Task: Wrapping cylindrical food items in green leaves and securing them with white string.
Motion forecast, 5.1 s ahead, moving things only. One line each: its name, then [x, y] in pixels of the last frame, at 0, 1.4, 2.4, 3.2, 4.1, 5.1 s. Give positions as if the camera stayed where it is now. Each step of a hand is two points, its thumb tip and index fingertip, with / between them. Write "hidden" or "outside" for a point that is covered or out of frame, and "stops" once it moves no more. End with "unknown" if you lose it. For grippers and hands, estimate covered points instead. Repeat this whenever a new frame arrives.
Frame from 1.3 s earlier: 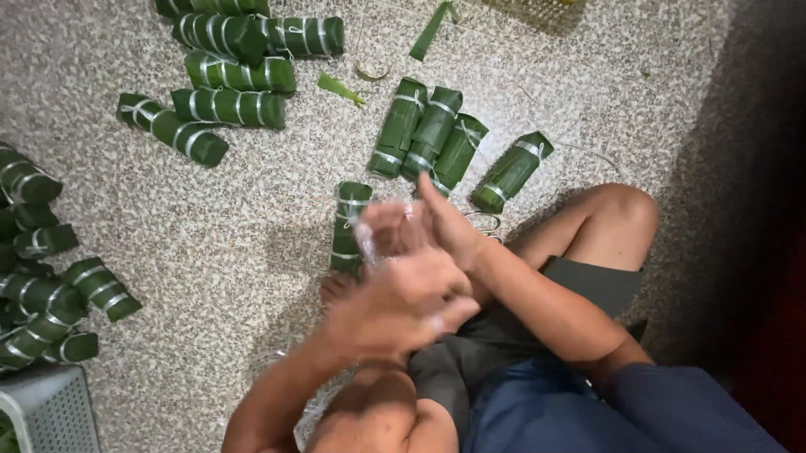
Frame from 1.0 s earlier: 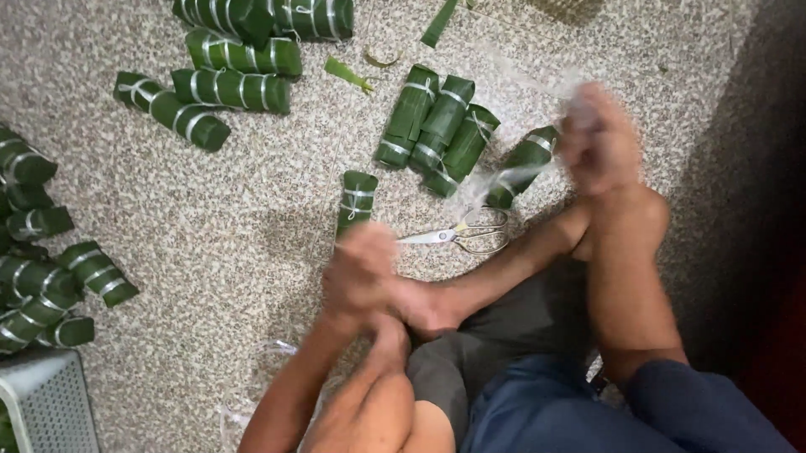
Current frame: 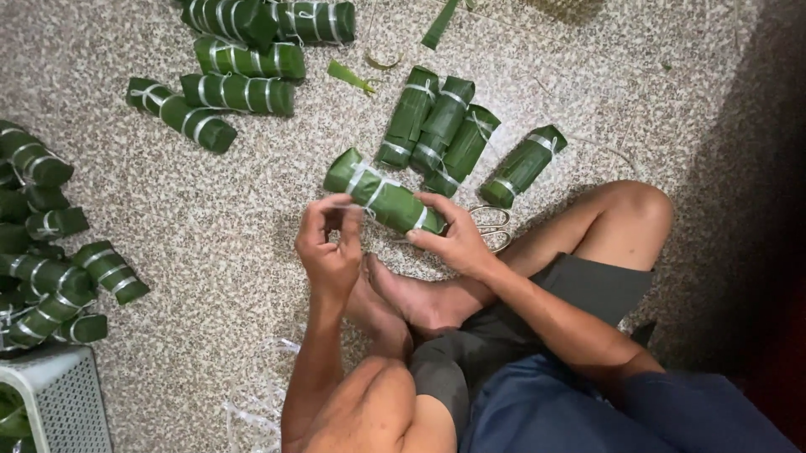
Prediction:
green leaf-wrapped roll: [384, 198] [370, 237] [369, 255] [376, 236] [369, 242] [407, 240]
white plastic string: [346, 208] [449, 192] [415, 202] [404, 215] [402, 234] [359, 235]
left hand: [357, 205]/[350, 198] [343, 228]/[378, 227] [335, 248]/[388, 240] [358, 240]/[372, 213] [337, 242]/[380, 225] [391, 255]/[389, 231]
right hand: [405, 238]/[411, 193] [467, 171]/[455, 175] [432, 201]/[421, 204] [390, 238]/[404, 235] [415, 237]/[423, 244] [414, 234]/[415, 242]

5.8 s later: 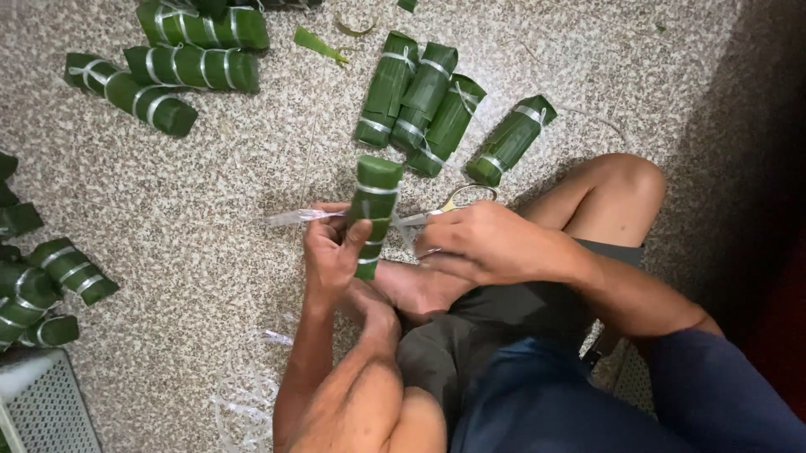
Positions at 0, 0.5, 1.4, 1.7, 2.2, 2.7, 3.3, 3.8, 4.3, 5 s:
green leaf-wrapped roll: [371, 216] [414, 251] [359, 199] [344, 203] [308, 203] [329, 205] [329, 199] stops
white plastic string: [312, 215] [333, 246] [321, 239] [297, 190] [254, 171] [279, 194] [337, 193] [313, 192] [322, 195] [348, 167]
left hand: [370, 218]/[356, 204] [437, 276]/[372, 226] [382, 224]/[343, 202] [290, 184]/[306, 183] [269, 166]/[281, 172] [290, 189]/[302, 192] [333, 189]/[333, 186] [335, 191]/[340, 191] [322, 197]/[328, 193] [333, 208]/[334, 206]
right hand: [424, 265]/[432, 256] [376, 240]/[380, 232] [364, 212]/[372, 206] [353, 223]/[352, 205] [322, 224]/[347, 210] [342, 197]/[364, 202] [341, 208]/[358, 210] [317, 164]/[318, 159] [334, 203]/[320, 177] [336, 184]/[321, 181]

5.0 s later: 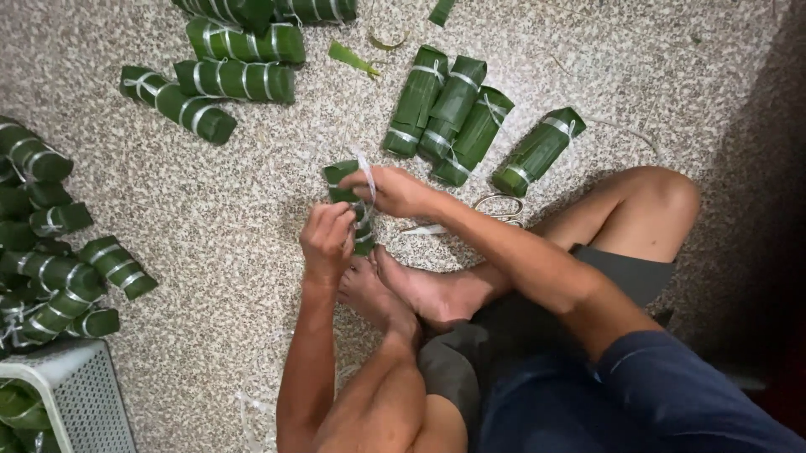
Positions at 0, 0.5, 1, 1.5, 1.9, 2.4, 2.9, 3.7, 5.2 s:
white plastic string: [366, 176] [357, 187] [316, 192] [316, 205] [320, 194] [338, 183] [338, 207] [317, 212] [332, 203]
left hand: [351, 215]/[353, 213] [350, 209]/[351, 210] [328, 200]/[323, 206] [345, 210]/[336, 203] [352, 206]/[349, 204] [355, 199]/[351, 199] [346, 205]/[349, 203] [335, 206]/[331, 203] [332, 205]/[331, 208]
right hand: [355, 193]/[341, 189] [357, 205]/[367, 200] [367, 203]/[384, 207] [373, 203]/[390, 205] [375, 203]/[390, 205] [373, 202]/[385, 203] [347, 212]/[352, 214] [340, 200]/[333, 196] [346, 208]/[346, 207]

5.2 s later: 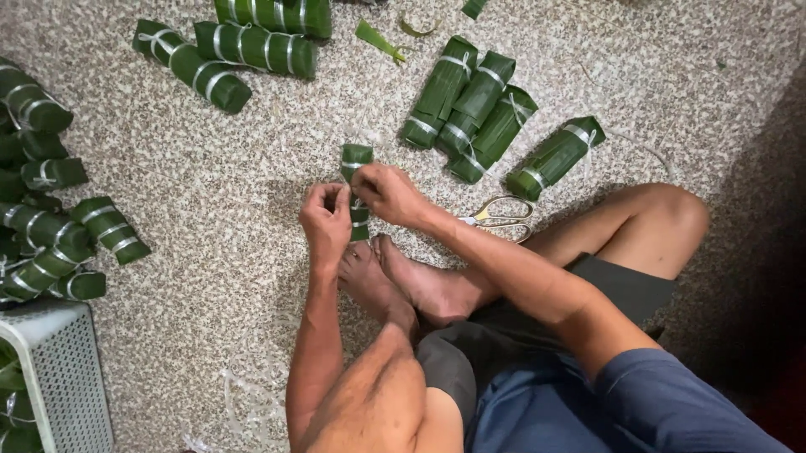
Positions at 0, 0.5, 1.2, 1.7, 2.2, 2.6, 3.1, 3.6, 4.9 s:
green leaf-wrapped roll: [356, 193] [356, 193] [356, 193] [356, 193] [356, 193] [356, 193] [353, 189] [247, 33] hidden
gold-handled scissors: [475, 220] [475, 220] [475, 220] [468, 230] [437, 212] [381, 197] [460, 224] [450, 228] [454, 234]
white plastic string: [345, 187] [349, 188] [349, 189] [279, 206] [293, 242] [395, 291] [360, 257] [208, 96] [441, 237]
left hand: [346, 189]/[344, 192] [350, 195]/[350, 195] [345, 178]/[350, 180] [284, 190]/[299, 181] [312, 201]/[326, 193] [432, 276]/[430, 259] [377, 207]/[343, 202] [228, 115]/[277, 117] [443, 249]/[440, 268]
right hand: [358, 194]/[358, 193] [361, 193]/[360, 192] [400, 204]/[389, 190] [499, 230]/[500, 224] [454, 248]/[469, 198] [409, 206]/[414, 194] [480, 253]/[489, 223] [463, 257]/[469, 218] [441, 235]/[427, 242]

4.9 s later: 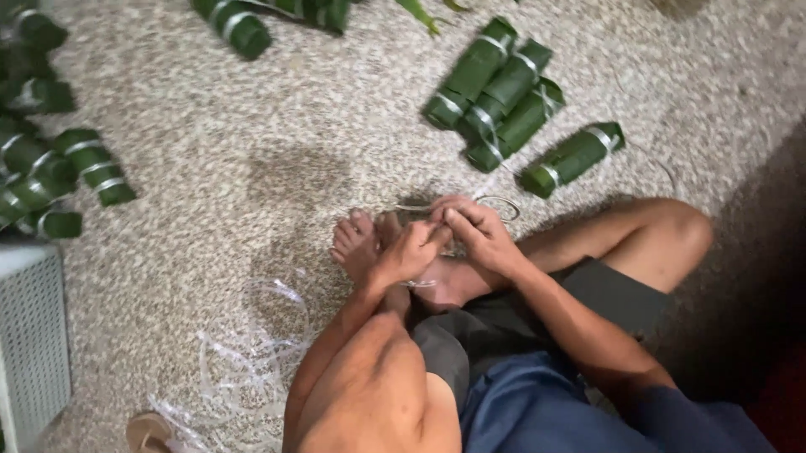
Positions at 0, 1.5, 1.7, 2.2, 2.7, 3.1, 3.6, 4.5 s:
white plastic string: [447, 216] [649, 143] [799, 111] [513, 164] [485, 201] [463, 166] [455, 189] [558, 185]
left hand: [447, 229]/[441, 249] [383, 215]/[373, 223] [407, 215]/[397, 216] [524, 199]/[515, 156] [443, 155]/[452, 159] [436, 161]/[433, 168] [435, 164]/[424, 169] [446, 203]/[450, 199]
right hand: [450, 213]/[433, 219] [679, 123]/[671, 125] [782, 119]/[776, 121] [504, 195]/[519, 194] [490, 194]/[496, 206] [489, 187]/[484, 200] [471, 216]/[466, 212] [661, 81]/[628, 84]

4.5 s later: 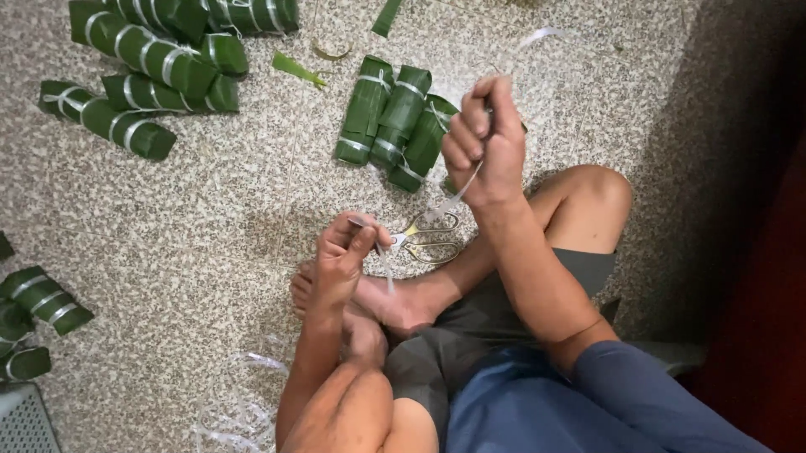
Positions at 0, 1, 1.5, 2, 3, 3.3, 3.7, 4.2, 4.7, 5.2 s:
white plastic string: [461, 193] [369, 210] [371, 226] [423, 225] [355, 247] [343, 233] [345, 235] [353, 241] [420, 298] [372, 246]
left hand: [373, 236]/[376, 230] [348, 221]/[349, 225] [330, 212]/[337, 215] [388, 243]/[391, 235] [353, 227]/[337, 236] [357, 232]/[325, 219] [350, 234]/[322, 219] [346, 241]/[335, 234] [368, 262]/[367, 245] [364, 240]/[355, 275]
right hand: [511, 83]/[484, 94] [390, 205]/[398, 218] [414, 192]/[414, 217] [478, 125]/[451, 140] [411, 285]/[420, 281] [365, 232]/[346, 227] [355, 233]/[355, 241] [360, 236]/[350, 242] [371, 249]/[369, 260] [382, 252]/[373, 245]

